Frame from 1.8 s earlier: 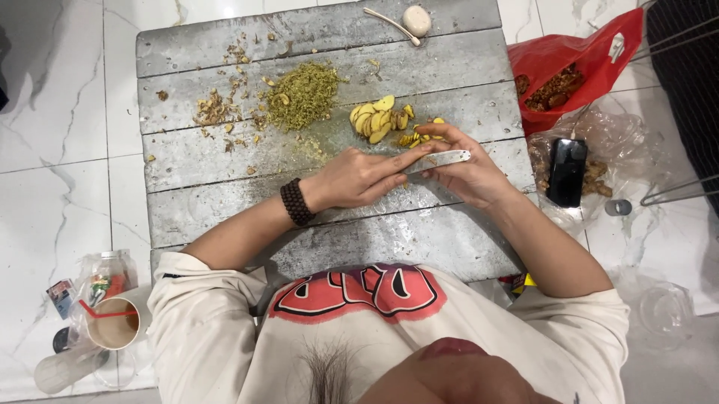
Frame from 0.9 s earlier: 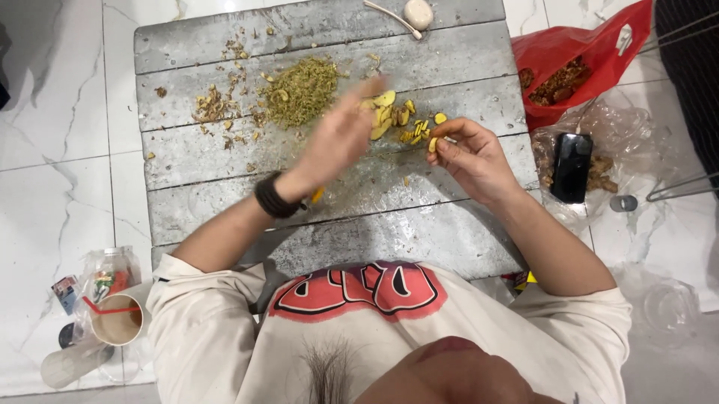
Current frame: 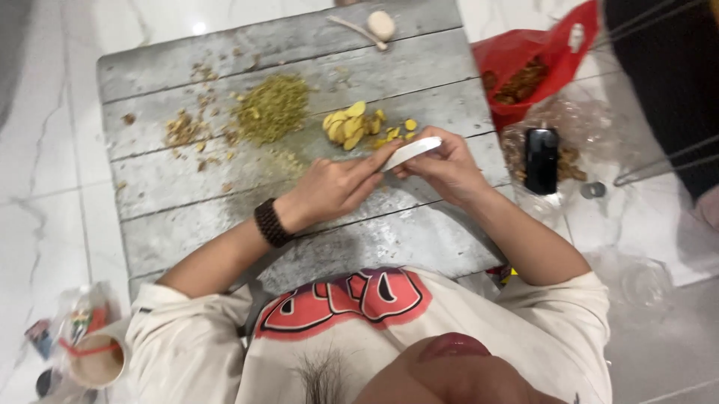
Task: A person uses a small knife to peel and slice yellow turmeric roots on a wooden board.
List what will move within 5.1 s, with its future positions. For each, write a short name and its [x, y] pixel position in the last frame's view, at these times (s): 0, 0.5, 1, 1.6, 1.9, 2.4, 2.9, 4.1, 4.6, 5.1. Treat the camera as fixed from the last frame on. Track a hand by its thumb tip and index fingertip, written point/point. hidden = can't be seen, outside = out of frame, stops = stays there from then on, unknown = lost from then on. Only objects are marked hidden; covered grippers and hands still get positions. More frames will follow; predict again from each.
small knife with yellow handle: [383, 167] [358, 157] [381, 166] [389, 169] [395, 168] [390, 169] [398, 168] [403, 175] stops
yellow turmeric slice: [407, 154] [402, 155] [411, 155] [417, 154] [421, 152] [416, 155] [422, 149] stops
left hand: [378, 180]/[401, 146] [363, 154]/[380, 117] [360, 176]/[400, 144] [367, 173]/[409, 152] [375, 170]/[416, 148] [361, 178]/[403, 153] [382, 173]/[420, 152] [378, 185]/[423, 160] [375, 184]/[419, 152] [391, 184]/[425, 155]
right hand: [409, 162]/[414, 151] [410, 159]/[406, 150] [424, 160]/[428, 153] [424, 162]/[424, 158] [425, 162]/[424, 157] [422, 165]/[423, 159] [430, 160]/[428, 156] [434, 167]/[431, 162] stops

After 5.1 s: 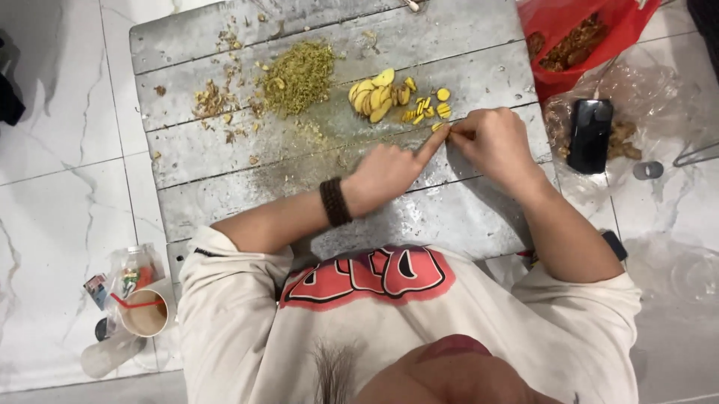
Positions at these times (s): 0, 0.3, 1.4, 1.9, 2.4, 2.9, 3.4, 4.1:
small knife with yellow handle: [424, 147] [410, 156] [410, 146] [425, 138] stops
yellow turmeric slice: [440, 127] [437, 133] [432, 114] stops
round turmeric slice: [443, 94] [443, 94] [446, 94] [453, 111] [442, 123] [441, 121] [439, 123] hidden
left hand: [407, 160]/[444, 128] [385, 166]/[425, 129] [389, 155]/[426, 122] [429, 145]/[445, 100] [425, 148]/[445, 109] [420, 147]/[440, 105] [418, 147]/[439, 109] [414, 146]/[437, 116]
right hand: [458, 140]/[454, 134] [455, 141]/[452, 135] [450, 107]/[442, 96] [455, 117]/[458, 100] [449, 125]/[449, 114] [449, 128]/[451, 113] [449, 129]/[447, 112] [442, 135]/[443, 75]

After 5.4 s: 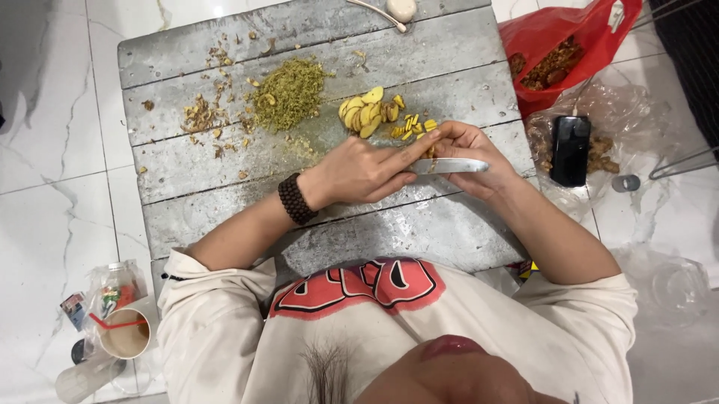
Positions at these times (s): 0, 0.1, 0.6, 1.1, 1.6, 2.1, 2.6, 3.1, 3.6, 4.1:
left hand: [411, 174]/[437, 136] [411, 173]/[437, 136] [412, 172]/[438, 135] [411, 172]/[438, 136] [408, 172]/[435, 139] [408, 164]/[433, 136] [407, 166]/[432, 134] [406, 171]/[433, 132] [407, 161]/[432, 135] [412, 174]/[437, 153]
right hand: [437, 146]/[440, 138] [438, 145]/[439, 138] [437, 147]/[438, 138] [440, 148]/[441, 138] [438, 147]/[440, 138] [440, 152]/[439, 137] [436, 153]/[432, 97] [436, 148]/[439, 96] [438, 147]/[430, 120] [439, 164]/[438, 111]

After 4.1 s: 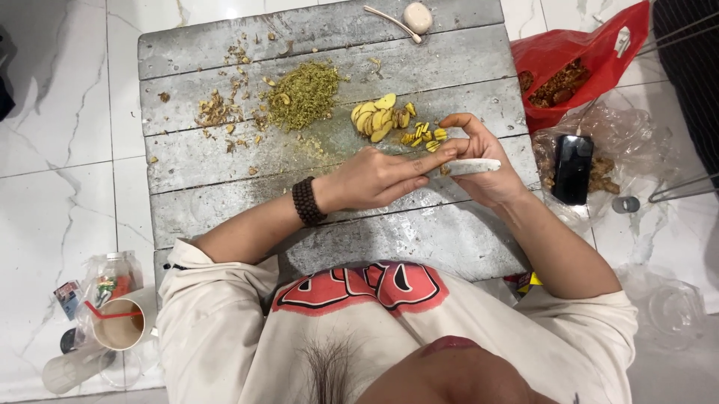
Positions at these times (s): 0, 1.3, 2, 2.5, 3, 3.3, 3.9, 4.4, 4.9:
small knife with yellow handle: [427, 169] [333, 119] [292, 93] [419, 172] [416, 148] [303, 87] [276, 77] [371, 123] [385, 165]
round turmeric slice: [444, 168] [438, 158] [440, 147] [439, 159] [434, 163] [440, 141] [447, 146] [457, 144] [455, 141]
left hand: [422, 178]/[448, 159] [353, 128]/[361, 131] [273, 38]/[300, 0] [422, 179]/[448, 141] [412, 163]/[434, 131] [288, 48]/[327, 41] [271, 29]/[306, 8] [387, 102]/[397, 66] [387, 164]/[417, 129]
right hand: [447, 171]/[449, 120] [445, 155]/[442, 152] [446, 152]/[439, 133] [447, 156]/[447, 146] [440, 164]/[441, 154] [447, 145]/[445, 130] [456, 145]/[444, 136] [469, 129]/[464, 121] [463, 154]/[463, 141]

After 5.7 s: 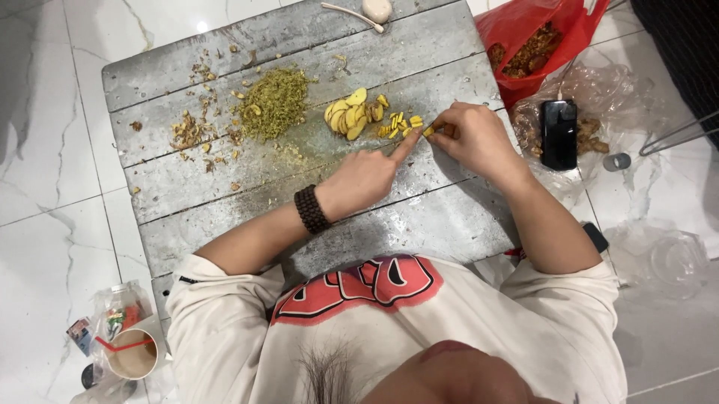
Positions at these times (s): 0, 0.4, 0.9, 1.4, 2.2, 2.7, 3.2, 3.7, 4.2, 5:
small knife with yellow handle: [394, 154] [407, 149] [403, 149] [404, 144] [407, 147] [408, 149] [394, 146] [354, 162] [346, 153] [303, 124]
round turmeric slice: [428, 131] [435, 127] [432, 129] [428, 127] [433, 125] [431, 126] [424, 124] [416, 127] [393, 140] hidden
small turmeric end piece: [377, 112] [377, 112] [377, 112] [377, 112] [377, 112] [377, 112] [377, 112] [377, 112] [371, 118] [362, 128]
bunch of thin turmeric strips: [398, 126] [398, 126] [398, 126] [398, 126] [398, 126] [398, 126] [398, 126] [398, 126] [391, 144] [391, 144]
left hand: [387, 160]/[414, 130] [395, 155]/[428, 123] [388, 155]/[421, 121] [394, 151]/[419, 116] [397, 158]/[425, 122] [396, 153]/[423, 123] [388, 151]/[410, 114] [343, 169]/[364, 132] [341, 159]/[353, 113] [313, 124]/[295, 85]
right hand: [436, 141]/[436, 132] [441, 137]/[440, 132] [438, 138]/[438, 128] [439, 136]/[437, 129] [447, 136]/[445, 134] [440, 135]/[437, 126] [443, 127]/[442, 116] [424, 126]/[418, 113] [428, 115]/[419, 107] [357, 145]/[351, 119]

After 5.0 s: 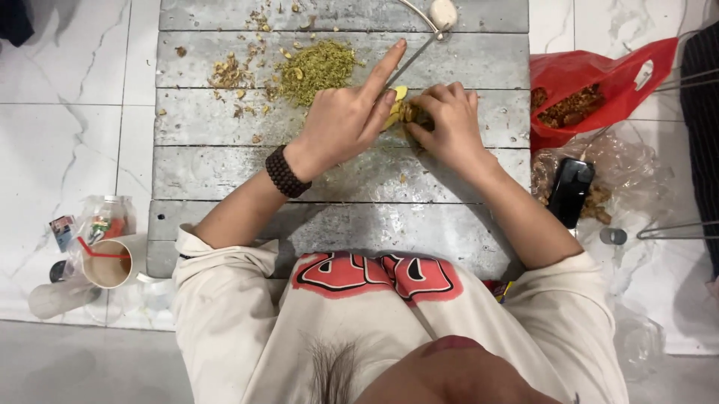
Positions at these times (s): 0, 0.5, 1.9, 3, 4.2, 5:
small knife with yellow handle: [384, 86] [399, 112] [409, 143] stops
small turmeric end piece: [409, 114] [417, 113] hidden hidden [432, 134] hidden
left hand: [394, 90]/[395, 44] [400, 117]/[417, 74] [405, 150]/[432, 123] stops
right hand: [409, 128]/[412, 100] [410, 128]/[421, 108] [429, 143]/[432, 135] [435, 142]/[440, 106] [443, 131]/[444, 113] [440, 142]/[440, 122]

